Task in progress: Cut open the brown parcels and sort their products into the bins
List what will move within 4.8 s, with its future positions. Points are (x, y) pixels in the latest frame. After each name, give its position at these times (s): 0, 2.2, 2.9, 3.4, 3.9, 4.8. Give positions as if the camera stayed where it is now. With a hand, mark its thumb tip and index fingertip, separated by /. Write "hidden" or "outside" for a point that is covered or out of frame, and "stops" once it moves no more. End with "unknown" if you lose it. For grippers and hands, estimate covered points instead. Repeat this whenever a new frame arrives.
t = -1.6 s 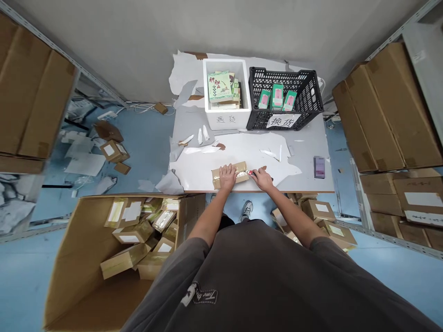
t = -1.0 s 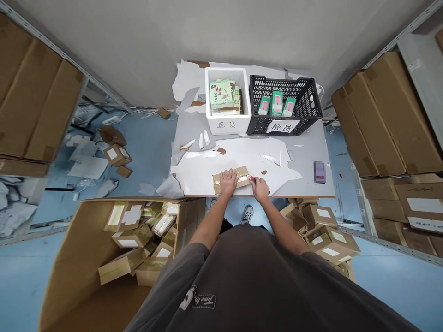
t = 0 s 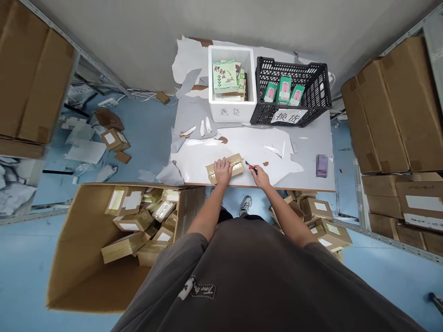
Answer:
small brown cardboard parcel: (226, 169) (235, 163) (237, 162) stops
red and black utility knife: (252, 168) (252, 168) (238, 152) (235, 152) hidden hidden
left hand: (233, 164)/(231, 159) (230, 171)/(223, 166) (237, 172)/(230, 150) (238, 171)/(230, 149) (238, 171)/(230, 149) (244, 176)/(248, 166)
right hand: (251, 169)/(252, 168) (246, 160)/(247, 163) (235, 152)/(238, 153) (235, 162)/(236, 155) (244, 177)/(246, 173) unknown

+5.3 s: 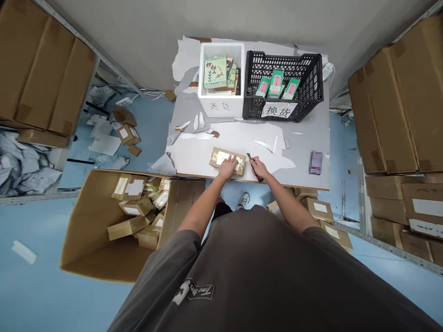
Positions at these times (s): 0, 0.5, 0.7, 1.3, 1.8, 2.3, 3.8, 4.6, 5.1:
red and black utility knife: (254, 167) (252, 170) (251, 170) (252, 172) (252, 174) (254, 180) (270, 164) (247, 147) (250, 164)
left hand: (235, 175)/(238, 164) (236, 176)/(236, 156) (235, 176)/(236, 158) (234, 178)/(236, 160) (233, 178)/(236, 160) (235, 174)/(238, 162) (236, 166)/(238, 160) (233, 164)/(226, 153) (234, 160)/(227, 151)
right hand: (250, 160)/(249, 163) (247, 168)/(247, 172) (247, 168)/(247, 172) (246, 170)/(247, 174) (242, 170)/(247, 175) (247, 176)/(251, 180) (265, 165)/(267, 166) (236, 150)/(246, 150) (240, 165)/(249, 165)

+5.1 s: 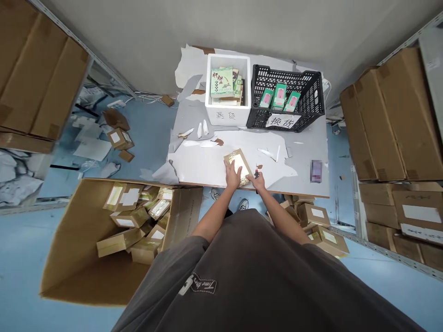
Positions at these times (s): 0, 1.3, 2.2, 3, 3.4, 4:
small brown cardboard parcel: (238, 168) (229, 172) (230, 172) stops
red and black utility knife: (257, 173) (255, 176) (257, 183) (253, 179) (252, 178) (262, 175)
left hand: (240, 169)/(233, 160) (238, 185)/(237, 174) (241, 181)/(240, 168) (239, 174)/(237, 164) (239, 175)/(237, 167) (241, 174)/(238, 170)
right hand: (246, 175)/(255, 174) (252, 178)/(254, 180) (250, 184)/(257, 186) (251, 180)/(251, 179) (250, 180)/(251, 178) (258, 176)/(259, 174)

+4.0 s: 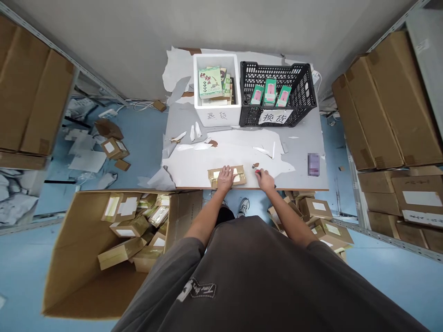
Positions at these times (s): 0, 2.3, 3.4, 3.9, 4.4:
small brown cardboard parcel: (227, 176) (213, 165) (210, 168) (211, 167) (212, 164)
left hand: (237, 174)/(234, 170) (198, 167)/(195, 161) (213, 189)/(208, 177) (216, 186)/(212, 185) (215, 184)/(212, 184)
right hand: (254, 174)/(256, 172) (216, 151)/(221, 151) (221, 163)/(226, 162) (214, 161)/(211, 151) (212, 159)/(208, 145)

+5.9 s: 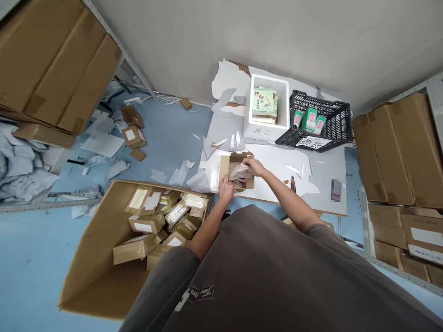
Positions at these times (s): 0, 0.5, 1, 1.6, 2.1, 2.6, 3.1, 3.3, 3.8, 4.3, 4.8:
small brown cardboard parcel: (237, 172) (230, 173) (223, 172) stops
pink illustrated product box: (242, 172) (270, 184) (269, 183) (265, 182) (267, 183) (266, 183) (268, 182) (271, 183) (274, 183) (282, 177) (285, 164)
translucent white wrapping sheet: (239, 172) (264, 180) (269, 179) (263, 179) (268, 178) (246, 170) (253, 173) (253, 174) stops
left hand: (236, 190)/(236, 188) (230, 194)/(230, 190) (270, 187)/(269, 182) (250, 171)/(250, 171) (264, 186)/(265, 179) (245, 173)/(240, 173) (258, 186)/(255, 181) (265, 187)/(265, 182) (272, 189)/(270, 185) (281, 182)/(277, 176) (293, 176)/(290, 162)
right hand: (244, 172)/(243, 167) (270, 179)/(273, 175) (271, 185)/(269, 176) (271, 191)/(271, 181) (269, 190)/(268, 184) (270, 191)/(270, 183) (271, 189)/(270, 183) (276, 190)/(275, 184) (278, 191)/(280, 186) (289, 183)/(288, 178) (296, 176)/(294, 166)

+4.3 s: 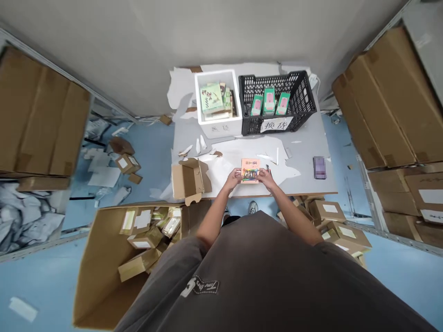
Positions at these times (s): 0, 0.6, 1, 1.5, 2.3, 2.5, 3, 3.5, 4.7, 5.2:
pink illustrated product box: (250, 171) (236, 157) (234, 154) (235, 151) (220, 133) (223, 117) (231, 106) stops
translucent white wrapping sheet: (223, 172) (223, 172) (223, 172) (223, 172) (223, 172) (223, 172) (223, 172) (223, 172) (227, 179) (189, 178)
left hand: (245, 177)/(242, 172) (243, 170)/(238, 157) (227, 167)/(223, 154) (230, 167)/(224, 154) (202, 142)/(201, 130) (206, 122)/(205, 111) (209, 89)/(203, 90) (197, 112)/(191, 102) (230, 184)/(231, 182) (181, 194)/(179, 186)
right hand: (253, 175)/(255, 170) (239, 171)/(242, 159) (241, 168)/(243, 154) (236, 168)/(241, 156) (218, 145)/(226, 134) (223, 123)/(229, 115) (236, 91)/(241, 88) (225, 117)/(233, 102) (233, 183)/(232, 179) (190, 182)/(190, 175)

